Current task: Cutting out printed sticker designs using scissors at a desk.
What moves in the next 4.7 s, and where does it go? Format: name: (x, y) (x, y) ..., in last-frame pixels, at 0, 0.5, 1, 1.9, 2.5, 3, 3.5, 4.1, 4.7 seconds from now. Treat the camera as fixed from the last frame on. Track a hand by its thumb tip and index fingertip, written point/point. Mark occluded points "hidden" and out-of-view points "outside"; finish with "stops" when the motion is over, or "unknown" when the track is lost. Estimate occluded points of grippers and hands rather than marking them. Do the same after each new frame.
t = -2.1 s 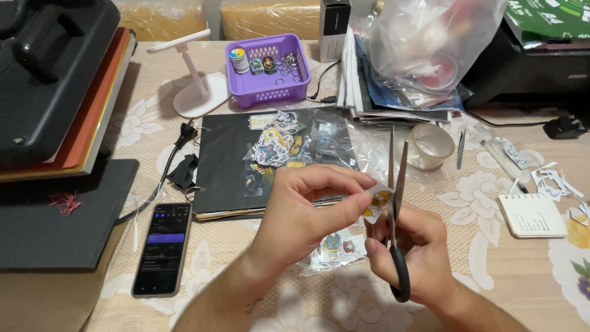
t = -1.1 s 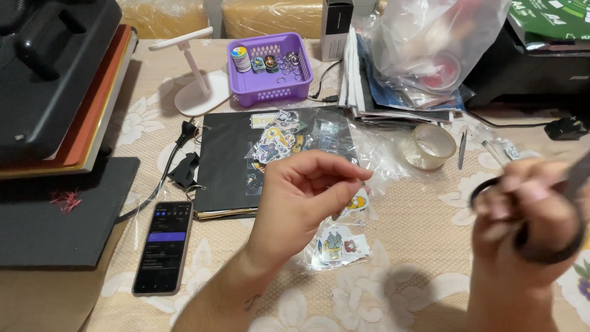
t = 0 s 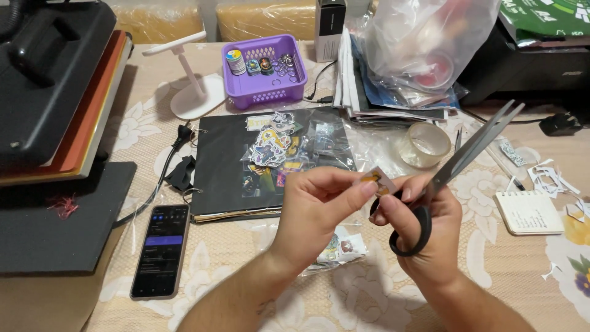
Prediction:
black-handled scissors: (433, 187) (377, 212) (381, 208) (378, 210) (373, 216) (370, 219) (372, 222) (372, 220) (380, 220)
yellow cartoon sticker: (375, 181) (363, 178) (367, 180) (365, 179) (360, 177) (357, 179) (360, 181) (361, 182) (370, 187)
left hand: (372, 188)/(374, 182) (358, 180)/(354, 184) (363, 183)/(359, 194) (360, 184)/(356, 186) (357, 179)/(353, 180) (353, 178)/(351, 178) (357, 181)/(355, 183) (357, 183)/(355, 185) (371, 194)/(369, 204)
right hand: (386, 202)/(409, 202) (342, 234)/(364, 238) (348, 229)/(369, 239) (348, 230)/(370, 241) (344, 234)/(365, 243) (344, 238)/(361, 244) (346, 240)/(365, 246) (346, 240)/(363, 244) (352, 235)/(369, 243)

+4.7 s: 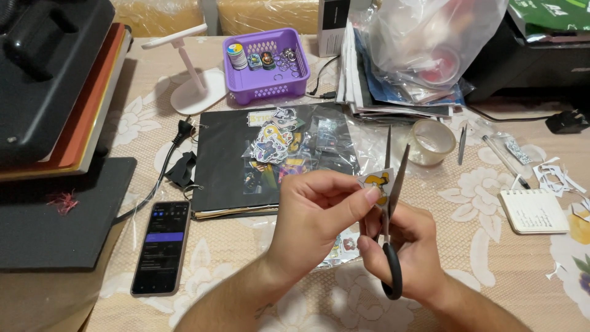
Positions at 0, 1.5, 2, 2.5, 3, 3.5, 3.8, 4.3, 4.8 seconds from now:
black-handled scissors: (386, 219) (378, 229) (379, 229) (381, 228) (380, 229) (383, 228) (388, 226) stops
yellow cartoon sticker: (377, 186) (364, 199) (364, 200) (366, 200) (368, 207) (372, 205) (379, 200) (385, 201) (384, 201)
left hand: (378, 193)/(376, 203) (362, 207)/(355, 205) (363, 206)/(356, 206) (367, 206)/(359, 208) (366, 194)/(365, 193) (368, 195)/(368, 193) (368, 196)/(369, 193) (379, 203)/(376, 220) (370, 199)/(369, 195)
right hand: (357, 235)/(374, 243) (359, 248)/(378, 251) (356, 247)/(379, 252) (358, 245)/(377, 251) (356, 248)/(374, 248) (359, 247)/(376, 248) (362, 244)/(380, 247) stops

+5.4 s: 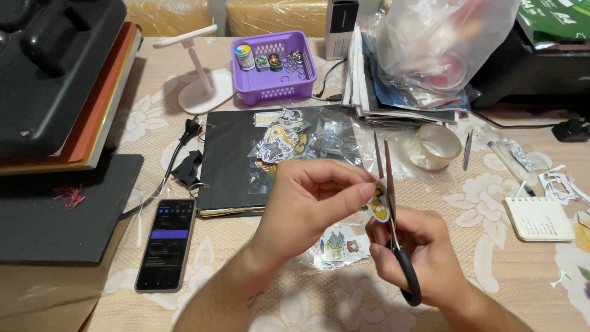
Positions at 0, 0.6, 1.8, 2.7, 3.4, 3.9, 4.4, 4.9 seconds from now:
black-handled scissors: (392, 226) (395, 223) (407, 218) (395, 226) (393, 230) (389, 228) (420, 198) (461, 238)
yellow cartoon sticker: (379, 202) (384, 200) (392, 195) (380, 184) (376, 184) (373, 184) (413, 167) (401, 171)
left hand: (371, 191)/(370, 188) (380, 190)/(381, 182) (395, 202)/(395, 207) (374, 188)/(373, 183) (372, 187)/(371, 182) (369, 184)/(367, 183) (413, 161)/(409, 164) (396, 176)/(395, 169)
right hand: (368, 244)/(389, 251) (369, 242)/(387, 249) (380, 233)/(391, 238) (371, 244)/(387, 248) (367, 246)/(385, 250) (368, 245)/(384, 251) (396, 219)/(402, 220) (446, 259)/(460, 225)

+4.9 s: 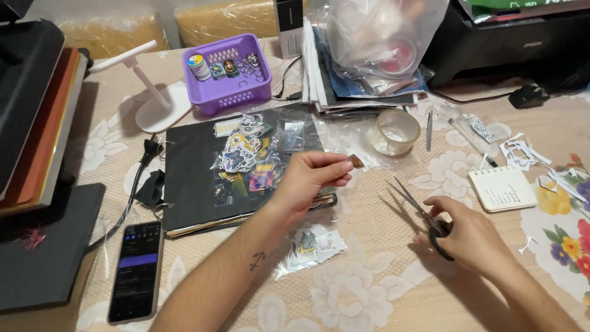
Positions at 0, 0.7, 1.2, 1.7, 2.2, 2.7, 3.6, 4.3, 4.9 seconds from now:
yellow cartoon sticker: (355, 161) (331, 185) (382, 158) (369, 167) (322, 159) (283, 151) hidden hidden hidden
brown character sticker on white paper: (290, 255) (290, 255) (290, 255) (290, 255) (290, 255) (290, 255) (290, 255) (290, 255) (309, 263)
large clear plastic bag of cut-out stickers: (290, 140) (290, 140) (294, 144) (294, 143) (282, 147) (263, 150) (262, 149) (260, 157) (260, 157)
left hand: (349, 167)/(350, 160) (323, 187)/(319, 176) (365, 184)/(348, 169) (342, 172)/(340, 178) (342, 183)/(341, 185) (324, 171)/(325, 169) (352, 206)/(324, 195) (309, 266)/(305, 230) (311, 267)/(311, 225)
right hand: (415, 240)/(426, 204) (343, 193)/(346, 168) (389, 161)/(391, 159) (378, 169)/(381, 163) (331, 150)/(331, 147) (288, 151)/(282, 151) (347, 135)/(338, 125) (324, 238)/(321, 239) (326, 247)/(332, 242)

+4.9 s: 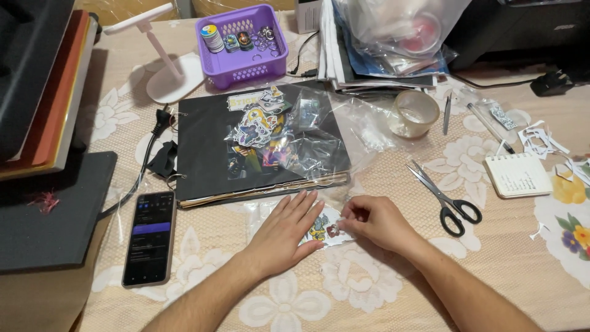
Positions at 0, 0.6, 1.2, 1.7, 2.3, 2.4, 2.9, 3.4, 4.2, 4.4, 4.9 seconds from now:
black-handled scissors: (442, 197) (442, 197) (442, 199) (418, 184) (351, 170) (349, 175) (352, 176) (348, 178) stops
brown character sticker on white paper: (334, 231) (341, 226) (316, 164) (332, 144) (323, 147) (316, 146) (321, 151) (316, 150) (315, 150) (314, 147) (318, 156)
left hand: (323, 244)/(324, 203) (330, 222)/(345, 213) (317, 167)/(325, 162) (337, 145)/(340, 148) (333, 148)/(338, 143) (327, 147)/(332, 149) (332, 152)/(337, 149) (331, 154)/(333, 157) (325, 153)/(321, 153) (325, 150)/(318, 163) (329, 158)/(328, 161)
right hand: (338, 226)/(344, 221) (357, 226)/(362, 206) (456, 225)/(443, 199) (379, 221)/(392, 193) (318, 197)/(341, 190) (316, 201)/(336, 198) (319, 202)/(339, 198) (317, 199)/(338, 201) (324, 199)/(337, 202) stops

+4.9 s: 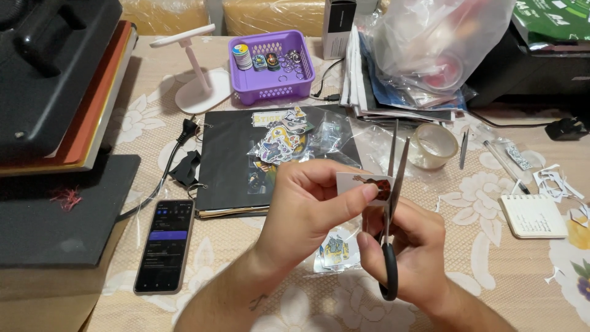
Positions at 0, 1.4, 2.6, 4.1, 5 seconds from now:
brown character sticker on white paper: (365, 189) (363, 187) (369, 168) (371, 175) (377, 183)
left hand: (373, 191)/(371, 193) (372, 190)/(367, 190) (374, 182)/(374, 180) (368, 179)/(371, 172) (377, 187)/(378, 191)
right hand: (358, 231)/(367, 229) (359, 230)/(372, 232) (363, 229)/(378, 240) (353, 235)/(370, 238) (356, 235)/(375, 239)

